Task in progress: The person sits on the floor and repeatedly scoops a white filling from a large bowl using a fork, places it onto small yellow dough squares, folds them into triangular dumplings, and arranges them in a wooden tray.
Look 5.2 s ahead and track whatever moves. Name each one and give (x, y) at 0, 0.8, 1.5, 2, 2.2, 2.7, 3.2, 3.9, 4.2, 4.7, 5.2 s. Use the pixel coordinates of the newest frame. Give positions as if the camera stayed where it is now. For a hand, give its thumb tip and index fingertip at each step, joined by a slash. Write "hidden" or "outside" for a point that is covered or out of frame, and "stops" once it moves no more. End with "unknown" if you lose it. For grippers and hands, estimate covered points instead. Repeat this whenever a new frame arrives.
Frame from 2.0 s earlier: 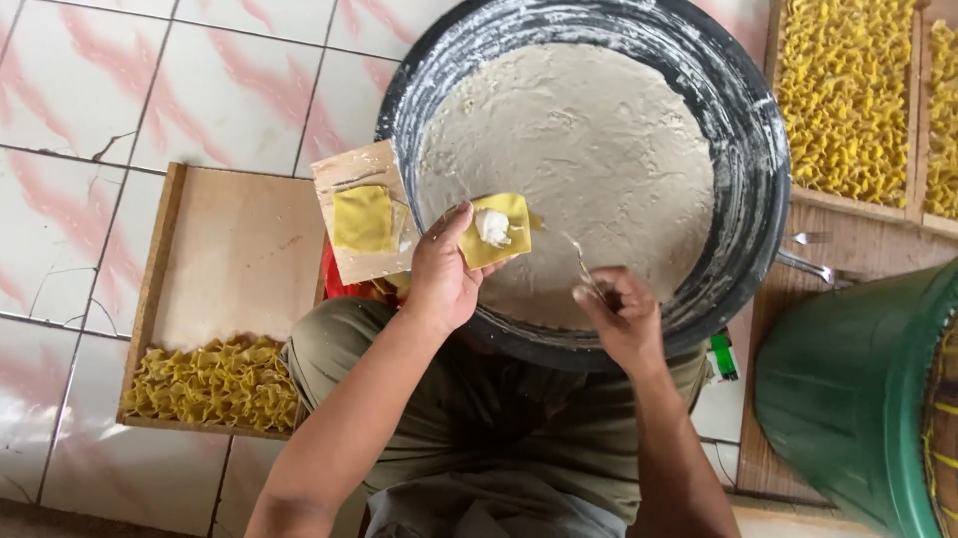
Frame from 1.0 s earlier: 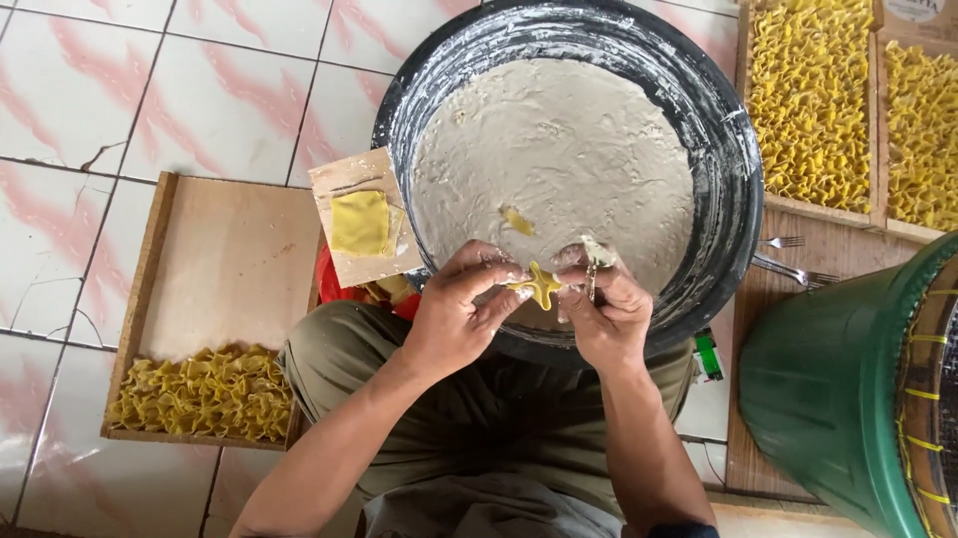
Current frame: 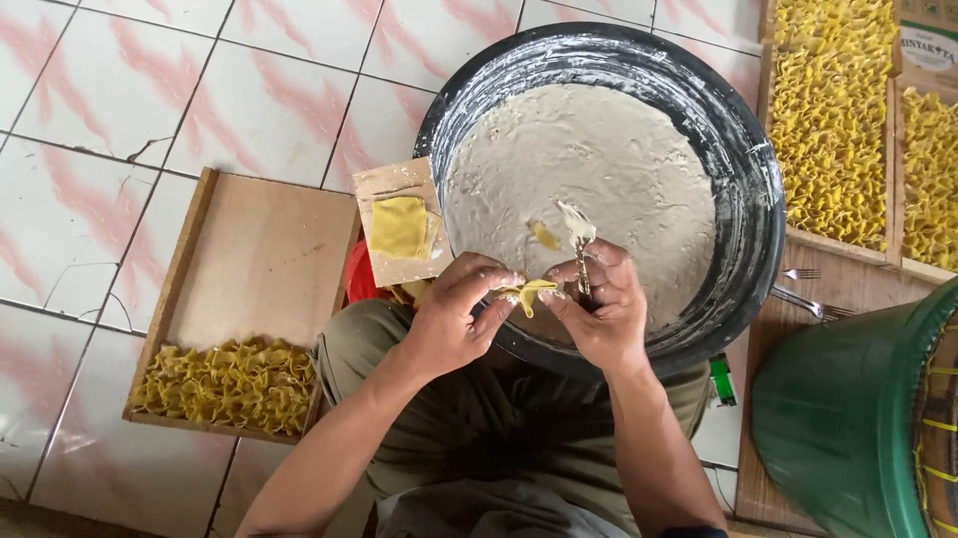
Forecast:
metal fork: (581, 262) (500, 224) (492, 269) (493, 262) (492, 260) (496, 263) (505, 263) (437, 216) (439, 204) stops
yellow dough square: (528, 293) (466, 273) (165, 338) (198, 350) (201, 354) hidden hidden hidden hidden hidden hidden
left hand: (516, 297)/(518, 280) (441, 290)/(452, 294) (170, 340)/(176, 338) (204, 344)/(205, 344) (197, 350)/(205, 348) (223, 278)/(229, 264) (416, 252)/(415, 246) (404, 242)/(401, 251) (398, 241)/(400, 245) (404, 241)/(402, 238) (406, 260)/(409, 248)
right hand: (541, 296)/(584, 247) (474, 276)/(503, 214) (484, 299)/(492, 273) (487, 292)/(497, 267) (485, 295)/(494, 266) (487, 285)/(493, 262) (497, 288)/(501, 266) (426, 245)/(433, 233) (421, 239)/(433, 221) (406, 237)/(421, 209) (409, 240)/(425, 214)

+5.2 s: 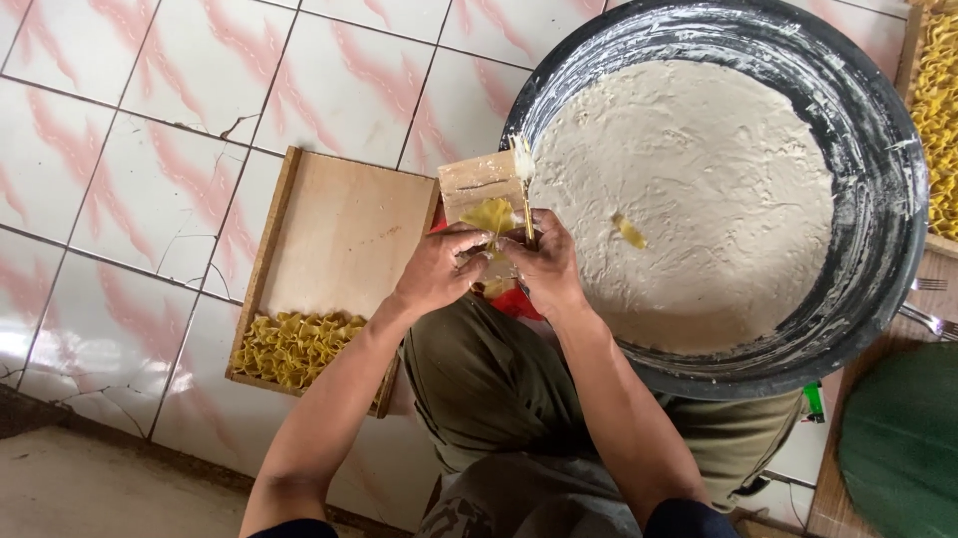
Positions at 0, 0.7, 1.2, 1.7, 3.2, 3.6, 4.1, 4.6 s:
metal fork: (527, 199) (533, 211) (613, 276) (687, 336) (735, 290) (774, 318) (761, 305) (719, 281)
yellow dough square: (489, 218) (415, 206) (488, 222) (535, 248) (662, 302) (691, 313) (676, 320) (659, 311)
left hand: (487, 259)/(490, 245) (379, 186)/(390, 188) (485, 204)/(491, 206) (530, 220)/(532, 220) (670, 279)/(678, 282) (670, 320)/(670, 308) (672, 318)/(672, 316) (648, 315)/(683, 293)
right hand: (492, 240)/(509, 213) (525, 249)/(528, 228) (697, 345)/(683, 335) (695, 350)/(710, 367) (696, 314)/(705, 304) (718, 321)/(727, 314) (687, 320)/(725, 285) (664, 309)/(707, 269)

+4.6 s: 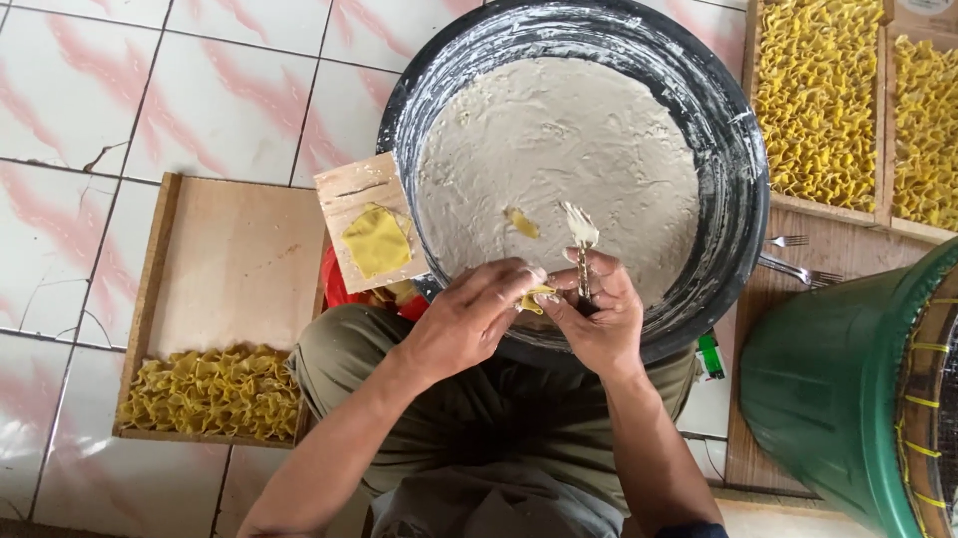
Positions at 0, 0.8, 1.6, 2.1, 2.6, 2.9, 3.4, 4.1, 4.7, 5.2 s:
metal fork: (582, 262) hidden (539, 267) (528, 267) (532, 269) (522, 261) (475, 240) (463, 199) (588, 318) (580, 318)
yellow dough square: (533, 297) (111, 307) (162, 369) hidden hidden hidden hidden hidden hidden hidden
yellow dough square: (377, 242) (377, 242) (377, 242) (377, 242) (391, 231) (377, 227) (351, 222) (312, 225) (432, 253) (441, 255)
left hand: (516, 303)/(537, 276) (110, 322)/(126, 316) (158, 359)/(169, 353) (143, 347)/(130, 331) (400, 259)/(396, 252) (363, 224)/(364, 223) (317, 208)/(329, 208) (288, 209)/(292, 205) (414, 231)/(419, 228) (421, 231)/(425, 233)
right hand: (539, 296)/(571, 252) (525, 295)/(534, 272) (526, 293)/(536, 271) (514, 293)/(525, 269) (523, 292)/(526, 269) (519, 290)/(519, 270) (464, 272)/(465, 253) (486, 234)/(471, 211) (618, 342)/(602, 339) (598, 329)/(589, 335)

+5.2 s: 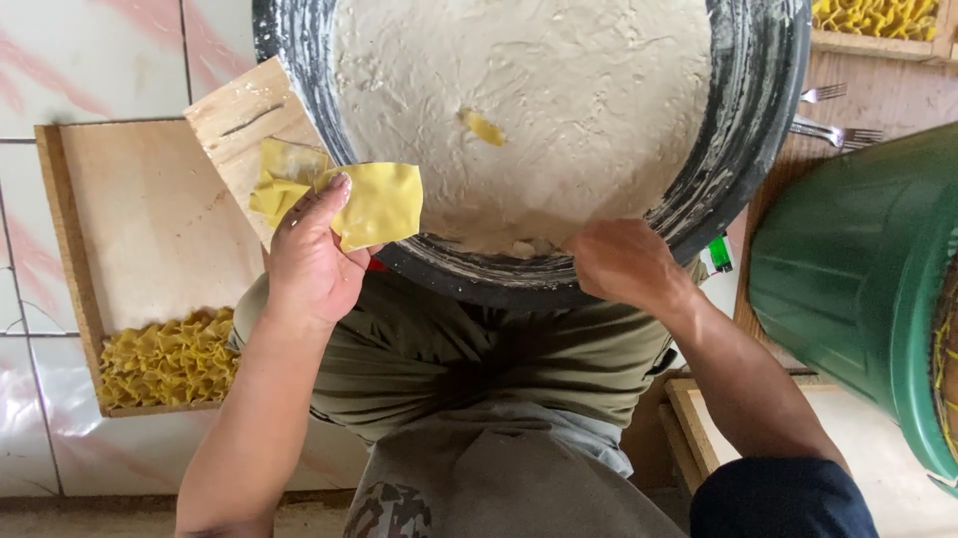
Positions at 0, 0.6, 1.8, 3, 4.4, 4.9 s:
metal fork: (563, 245) (523, 208) (621, 218) (510, 211) (498, 197) (482, 200)
yellow dough square: (374, 205) (489, 186) (535, 234) (473, 264) (132, 343) hidden
left hand: (335, 182)/(346, 180) (438, 167)/(466, 159) (515, 250)/(513, 240) (454, 287)/(477, 290) (122, 333)/(124, 327) (242, 211)/(237, 203)
right hand: (585, 257)/(575, 263) (541, 254)/(545, 221) (570, 234)/(562, 226) (496, 257)/(537, 176) (492, 235)/(503, 210) (483, 238)/(489, 209)

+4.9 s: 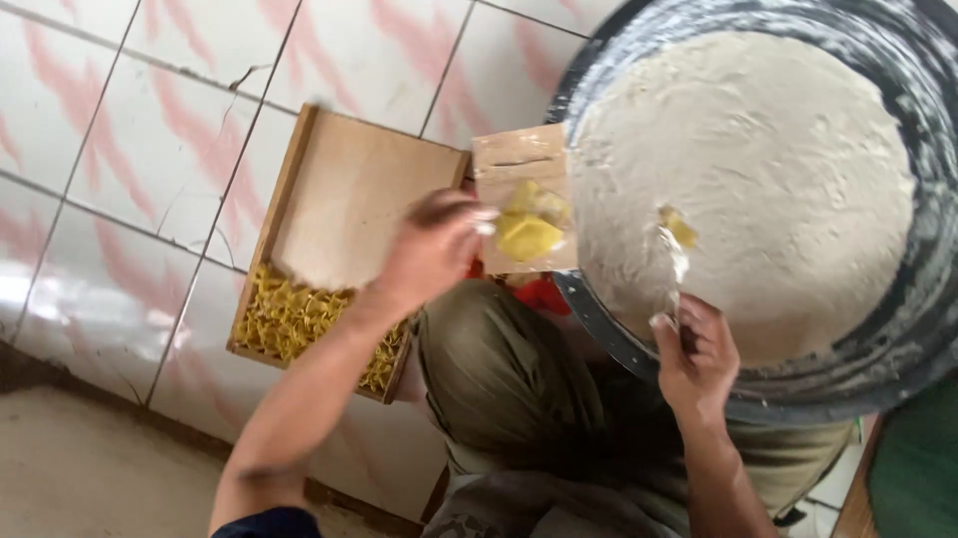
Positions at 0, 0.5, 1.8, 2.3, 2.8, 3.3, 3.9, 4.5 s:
metal fork: (677, 287) (681, 289) (593, 216) (740, 335) (725, 348) (731, 327) (730, 319) (837, 307)
yellow dough square: (528, 235) (524, 207) (490, 195) (605, 242) (595, 249) (632, 258) (681, 259) (732, 324)
left hand: (483, 225)/(492, 218) (530, 190)/(525, 190) (457, 173)/(479, 176) (602, 208)/(598, 220) (592, 219)/(588, 224) (616, 236)/(621, 235) (648, 236)/(655, 238) (737, 294)/(742, 301)
right hand: (663, 320)/(682, 297) (671, 328)/(688, 304) (609, 249)/(604, 233) (739, 345)/(719, 320) (740, 371)/(727, 357) (765, 357)/(749, 328) (770, 355)/(757, 330) (779, 326)/(795, 313)

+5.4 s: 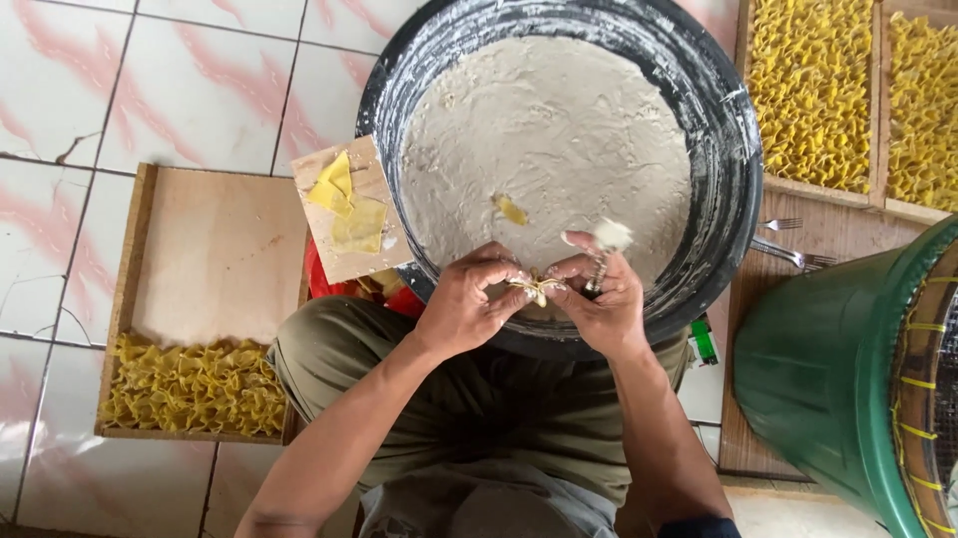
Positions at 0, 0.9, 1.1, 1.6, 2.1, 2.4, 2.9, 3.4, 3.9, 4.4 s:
metal fork: (602, 265) (555, 243) (543, 234) (540, 226) (566, 271) (571, 271) (570, 272) (553, 271) (554, 258) (573, 280)
yellow dough square: (537, 288) (511, 293) (505, 289) (443, 283) (77, 318) (138, 326) hidden hidden hidden hidden
yellow dough square: (359, 226) (359, 226) (359, 226) (359, 226) (359, 226) (359, 226) (359, 226) (359, 226) (361, 207) (438, 230)
left hand: (526, 286)/(524, 286) (495, 292)/(512, 276) (490, 290)/(503, 291) (419, 289)/(435, 286) (81, 322)/(90, 310) (135, 321)/(148, 321) (141, 327)/(146, 328) (333, 242)/(343, 237) (333, 188)/(337, 192) (427, 209)/(431, 219)
right hand: (549, 283)/(570, 241) (519, 285)/(541, 236) (516, 281)/(535, 231) (510, 274)/(536, 229) (548, 301)/(565, 279) (548, 295)/(564, 277) (546, 298)/(564, 280) (537, 303)/(549, 278) (568, 283)/(556, 264) (600, 293)/(576, 297)

